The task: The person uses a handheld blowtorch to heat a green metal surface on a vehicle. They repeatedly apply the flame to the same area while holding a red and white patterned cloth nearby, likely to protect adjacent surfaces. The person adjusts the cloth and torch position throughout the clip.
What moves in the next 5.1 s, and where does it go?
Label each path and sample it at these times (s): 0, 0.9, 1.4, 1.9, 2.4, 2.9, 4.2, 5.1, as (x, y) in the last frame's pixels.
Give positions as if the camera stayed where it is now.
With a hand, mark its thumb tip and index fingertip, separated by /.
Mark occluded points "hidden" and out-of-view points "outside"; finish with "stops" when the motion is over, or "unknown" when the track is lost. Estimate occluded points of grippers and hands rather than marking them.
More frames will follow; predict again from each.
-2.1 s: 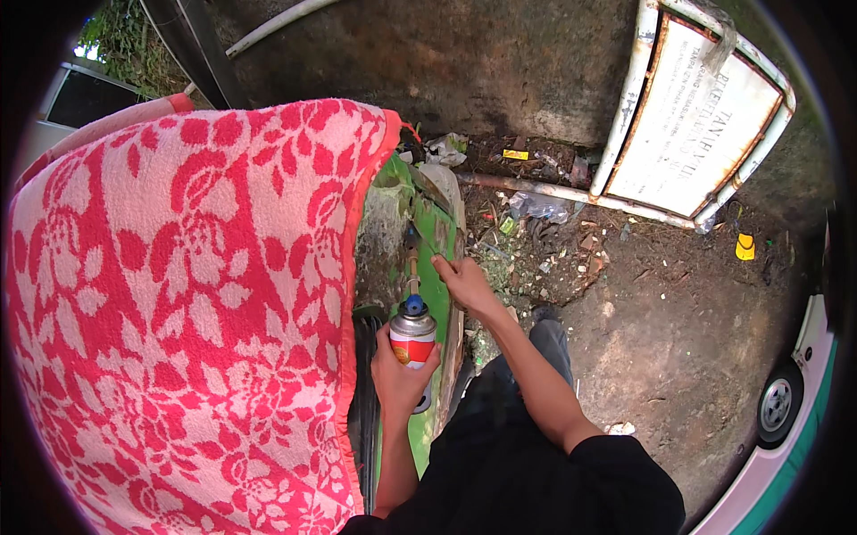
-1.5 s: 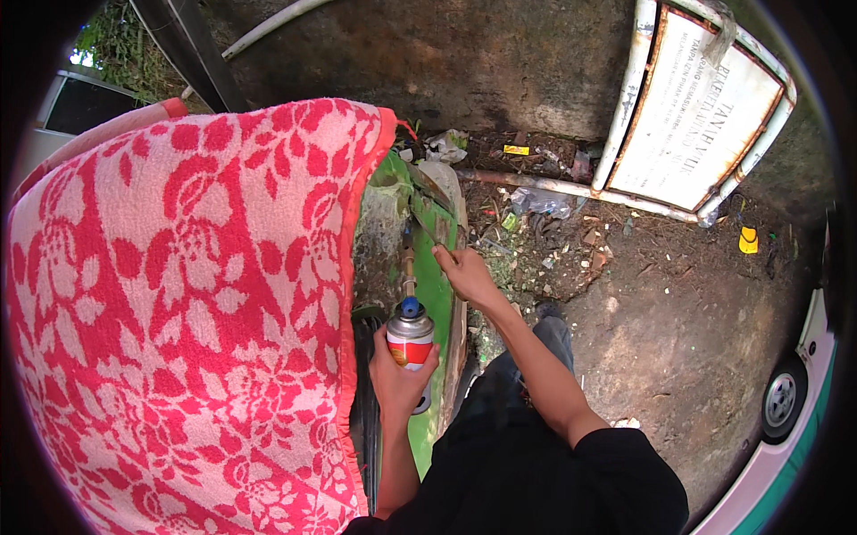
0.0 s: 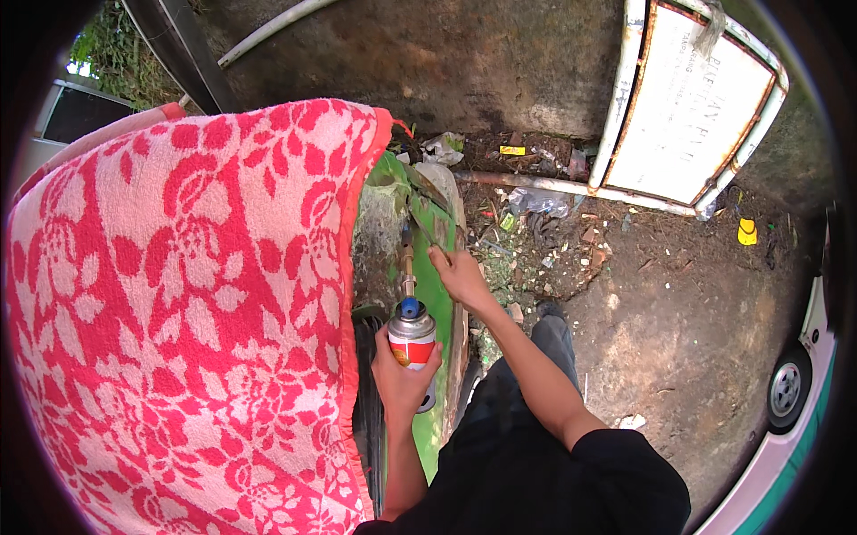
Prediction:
metal scraper with wooden handle: (426, 238) (431, 227) (434, 231) (431, 244) (427, 256) (425, 251) (521, 215) (468, 249)
right hand: (428, 246)/(443, 273) (430, 239)/(444, 260) (433, 243)/(450, 262) (432, 257)/(445, 277) (426, 263)/(443, 283) (426, 258)/(443, 280) (518, 217)/(521, 248) (475, 264)/(478, 278)

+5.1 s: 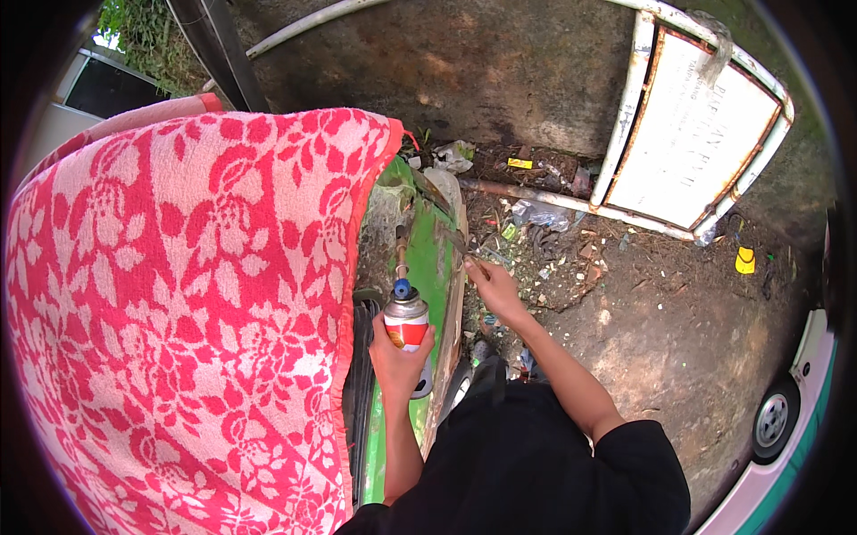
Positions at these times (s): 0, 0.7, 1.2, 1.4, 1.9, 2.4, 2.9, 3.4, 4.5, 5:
metal scraper with wooden handle: (463, 250) (435, 251) (422, 246) (419, 249) (425, 232) (431, 238) (423, 234) (420, 227) (419, 237) (420, 224)
right hand: (468, 264)/(471, 278) (439, 261)/(446, 283) (423, 258)/(429, 278) (422, 257)/(430, 278) (426, 244)/(435, 270) (429, 250)/(443, 272) (425, 246)/(436, 273) (424, 239)/(436, 270) (423, 242)/(437, 272) (422, 233)/(435, 262)

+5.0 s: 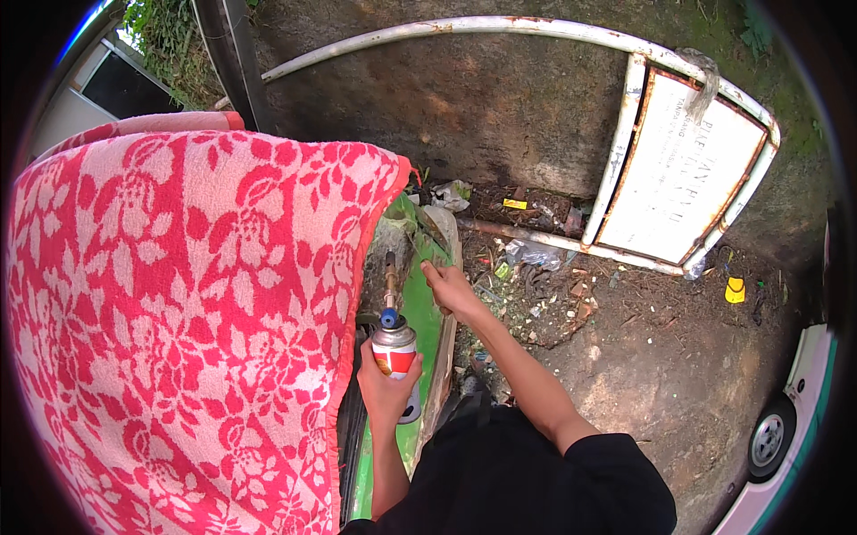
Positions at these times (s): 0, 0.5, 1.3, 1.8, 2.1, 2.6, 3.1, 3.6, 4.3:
blowtorch with red and white gas canister: (392, 334) (403, 343) (404, 343) (407, 339) (407, 337) (412, 329) (410, 326) (409, 317) (410, 325)
metal scraper with wooden handle: (419, 257) (413, 279) (416, 254) (416, 252) (418, 252) (421, 251) stops
left hand: (422, 357)/(387, 340) (431, 363)/(394, 349) (433, 362)/(396, 347) (436, 357)/(399, 343) (436, 355)/(399, 342) (438, 349)/(403, 338) stops

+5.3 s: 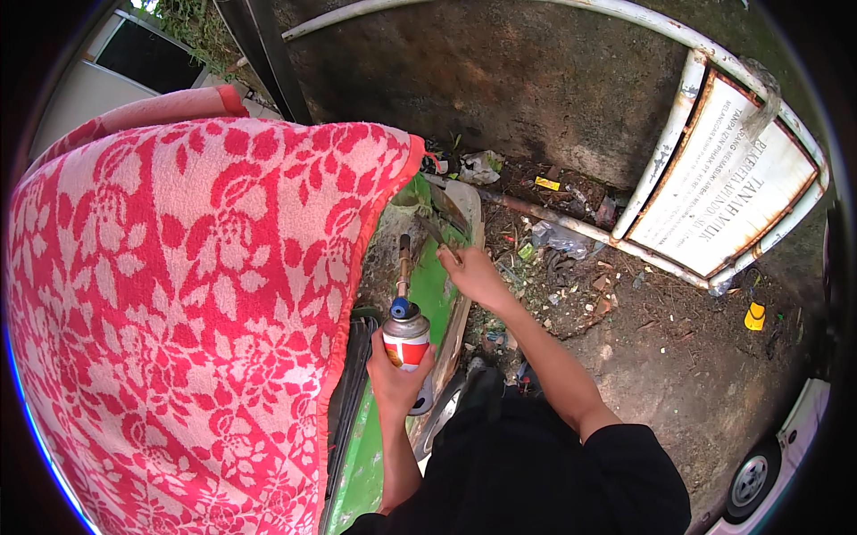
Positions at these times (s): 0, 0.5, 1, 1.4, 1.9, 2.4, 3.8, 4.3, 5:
blowtorch with red and white gas canister: (406, 325) (405, 328) (403, 332) (402, 331) (401, 329) (401, 340) (399, 343) (411, 345) (419, 334)
metal scraper with wooden handle: (439, 239) (439, 241) (435, 246) (436, 239) (427, 243) (421, 254) (441, 251) (444, 221) (449, 200)
right hand: (439, 251)/(456, 275) (436, 253)/(449, 275) (434, 254)/(449, 277) (432, 255)/(445, 277) (427, 257)/(443, 281) (420, 262)/(437, 288) (447, 260)/(451, 295) (452, 236)/(466, 239) (463, 218)/(477, 212)

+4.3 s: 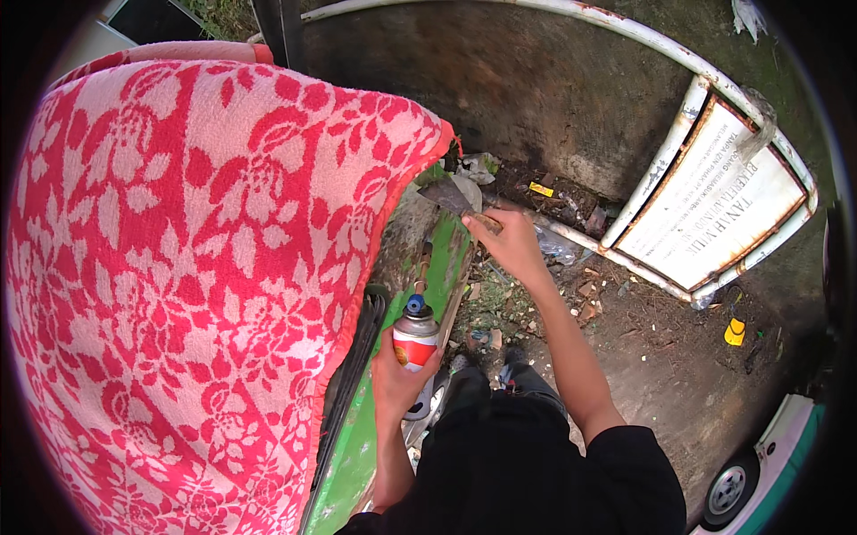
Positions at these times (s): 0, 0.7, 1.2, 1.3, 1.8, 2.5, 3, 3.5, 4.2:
blowtorch with red and white gas canister: (416, 325) (424, 315) (425, 317) (423, 318) (425, 316) (423, 323) (431, 304) stops
metal scraper with wooden handle: (459, 205) (464, 185) (481, 200) (477, 196) (460, 199) (469, 249) (451, 235) (450, 236) (445, 246)
left hand: (439, 352)/(410, 333) (449, 342)/(415, 324) (449, 343)/(415, 326) (448, 343)/(415, 326) (450, 343)/(417, 326) (449, 349)/(415, 328) (454, 332)/(418, 309) stops
right hand: (467, 219)/(478, 225) (477, 203)/(489, 200) (485, 214)/(498, 210) (482, 213)/(493, 211) (472, 214)/(482, 213) (476, 257)/(480, 284) (451, 248)/(448, 274) stops

